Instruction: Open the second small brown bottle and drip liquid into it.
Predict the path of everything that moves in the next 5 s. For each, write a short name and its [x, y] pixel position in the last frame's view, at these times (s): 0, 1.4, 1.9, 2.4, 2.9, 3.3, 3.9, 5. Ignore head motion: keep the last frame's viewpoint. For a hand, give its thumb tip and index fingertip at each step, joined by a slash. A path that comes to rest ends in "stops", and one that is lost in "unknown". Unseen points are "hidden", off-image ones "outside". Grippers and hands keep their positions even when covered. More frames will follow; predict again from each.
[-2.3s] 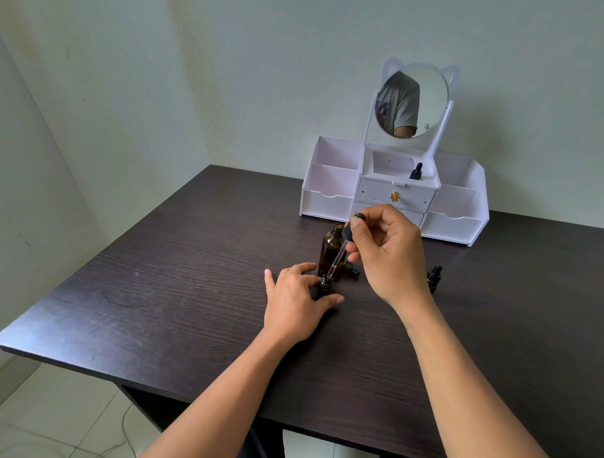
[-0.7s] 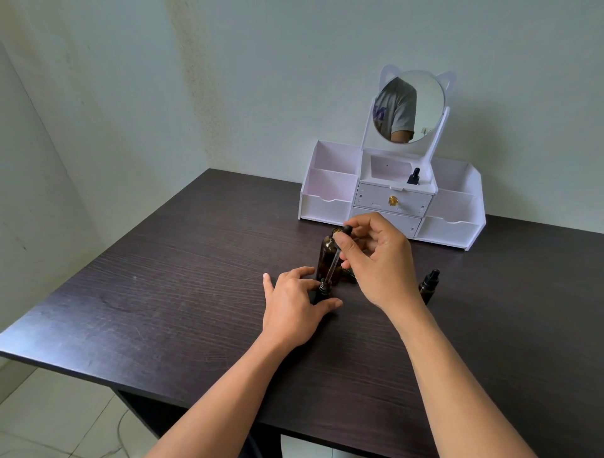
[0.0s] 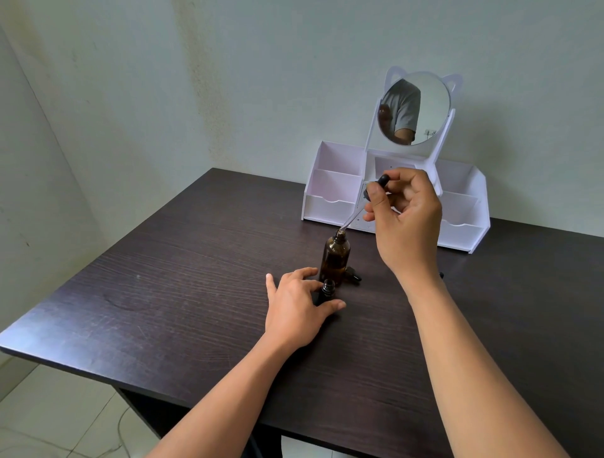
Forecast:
large black-capped glass dropper: [371, 194] [341, 236] [340, 235] [340, 235] [341, 235] [340, 235] [359, 192] [361, 228]
right hand: [375, 183]/[385, 177] [340, 217]/[340, 221] [341, 219]/[340, 222] [339, 218]/[342, 218] [343, 220]/[344, 223] [341, 222]/[342, 222] [365, 179]/[367, 178] [368, 215]/[368, 213]

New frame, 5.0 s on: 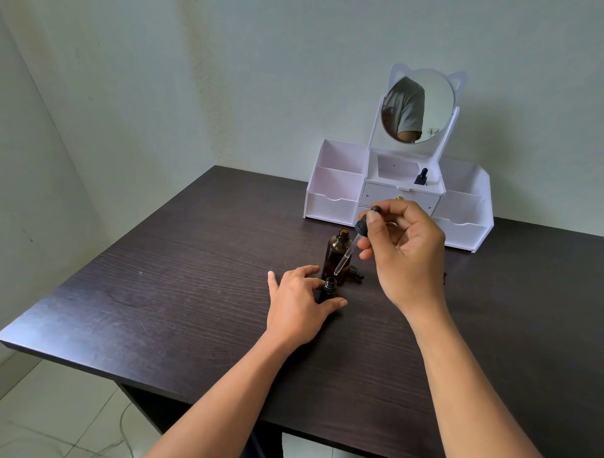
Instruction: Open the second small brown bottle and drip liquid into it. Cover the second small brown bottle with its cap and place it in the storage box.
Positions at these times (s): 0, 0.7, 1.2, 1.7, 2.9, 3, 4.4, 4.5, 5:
large black-capped glass dropper: [363, 227] [356, 232] [353, 237] [349, 242] [347, 244] [347, 242] [343, 230] stops
right hand: [371, 213]/[371, 211] [363, 220]/[363, 219] [359, 224]/[358, 226] [347, 234]/[352, 228] [344, 233]/[351, 228] [344, 233]/[351, 227] [346, 214]/[345, 208] [343, 216]/[344, 207] [355, 262]/[357, 255]

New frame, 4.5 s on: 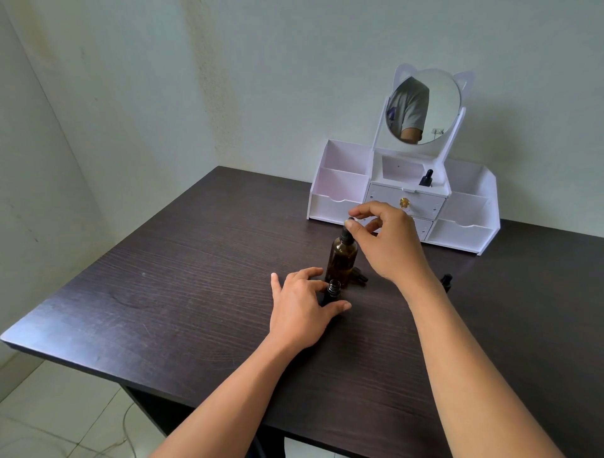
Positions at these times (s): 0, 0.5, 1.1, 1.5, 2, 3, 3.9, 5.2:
small black dropper cap: [359, 277] [358, 274] [379, 259] [382, 240] [342, 262] [335, 281] [337, 281] [333, 276]
right hand: [348, 218]/[349, 209] [359, 265]/[361, 257] [388, 253]/[387, 245] [390, 229]/[396, 212] [349, 253]/[348, 235] [330, 273]/[336, 248] [330, 283]/[329, 246] [322, 276]/[330, 257]

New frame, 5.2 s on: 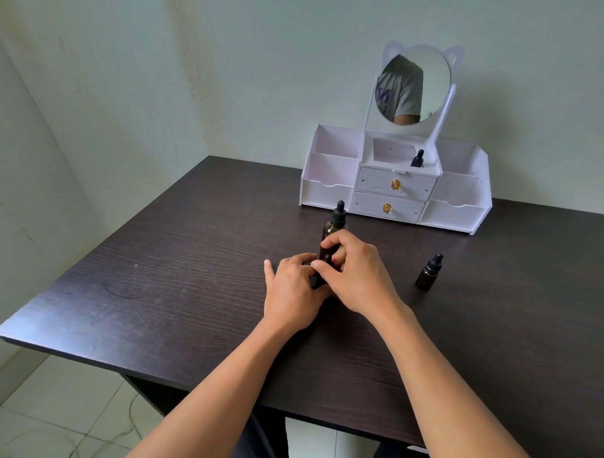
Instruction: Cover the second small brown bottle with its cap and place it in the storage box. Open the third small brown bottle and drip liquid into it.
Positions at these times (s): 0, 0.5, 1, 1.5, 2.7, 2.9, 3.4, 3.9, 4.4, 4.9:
small brown bottle: [318, 280] [317, 281] [359, 260] [420, 168] [397, 155] [397, 158] stops
small black dropper cap: [325, 260] [325, 260] [367, 243] [430, 153] [403, 143] [402, 150] [398, 153] stops
small brown bottle: [427, 279] [427, 279] [427, 279] [427, 279] [427, 279] [427, 279] [427, 279] [427, 279] [427, 280] [375, 273]
small black dropper cap: [435, 263] [435, 263] [435, 263] [435, 263] [435, 263] [435, 263] [435, 263] [435, 263] [437, 262] [386, 255]
left hand: [330, 279]/[323, 264] [328, 279]/[325, 265] [342, 276]/[313, 255] [350, 249]/[325, 236] [348, 249]/[328, 236] [348, 248]/[327, 236] [348, 248]/[326, 235] [346, 247]/[324, 234] [347, 251]/[325, 236] [348, 269]/[318, 245]
right hand: [313, 260]/[321, 241] [314, 257]/[324, 246] [360, 236]/[365, 231] [433, 141]/[433, 133] [403, 136]/[398, 139] [402, 143]/[399, 145] [394, 144]/[399, 145] [431, 123]/[437, 125] [422, 255]/[433, 246] [375, 249]/[383, 246]

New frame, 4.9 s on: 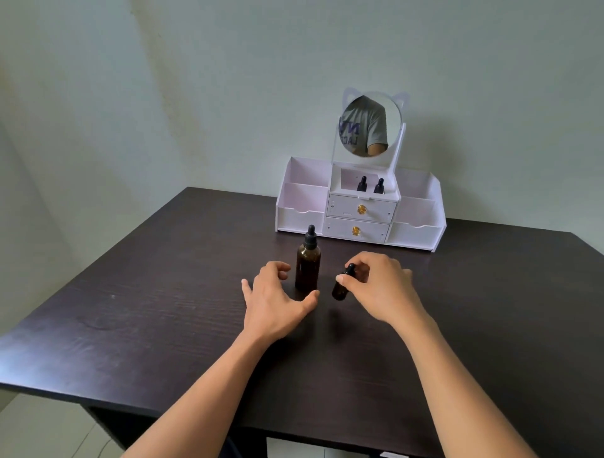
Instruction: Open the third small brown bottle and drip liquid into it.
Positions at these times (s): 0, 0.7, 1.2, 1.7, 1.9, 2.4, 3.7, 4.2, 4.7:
small brown bottle: [341, 290] [292, 302] [295, 303] stops
small black dropper cap: [349, 273] [298, 285] [298, 287] [300, 283] [298, 282] [330, 254] [320, 283] stops
left hand: [317, 288]/[288, 268] [308, 299]/[298, 287] stops
right hand: [339, 268]/[346, 265] [286, 281]/[301, 278] [289, 286]/[295, 262] [299, 278]/[293, 259] [300, 278]/[295, 254] [335, 239]/[332, 239] [319, 226]/[318, 231] [308, 227]/[307, 229] [307, 228]/[306, 230]

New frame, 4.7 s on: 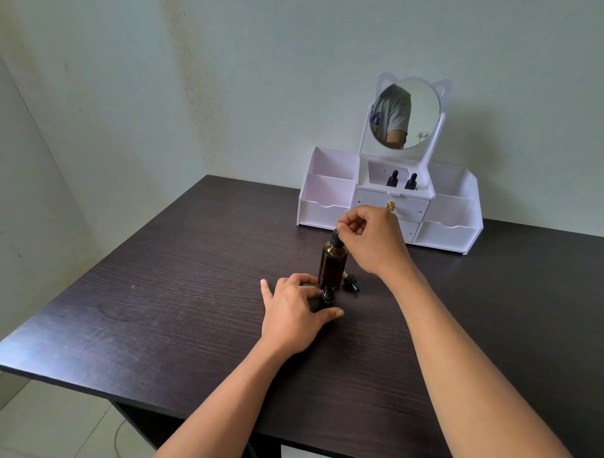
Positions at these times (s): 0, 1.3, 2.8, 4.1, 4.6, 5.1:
large black-capped glass dropper: [337, 240] [338, 238] [337, 236] [393, 178] [364, 235] [350, 244]
right hand: [340, 225]/[338, 227] [341, 226]/[339, 228] [340, 228]/[338, 228] [405, 160]/[401, 161] [369, 223]/[366, 219] [355, 235]/[352, 230]

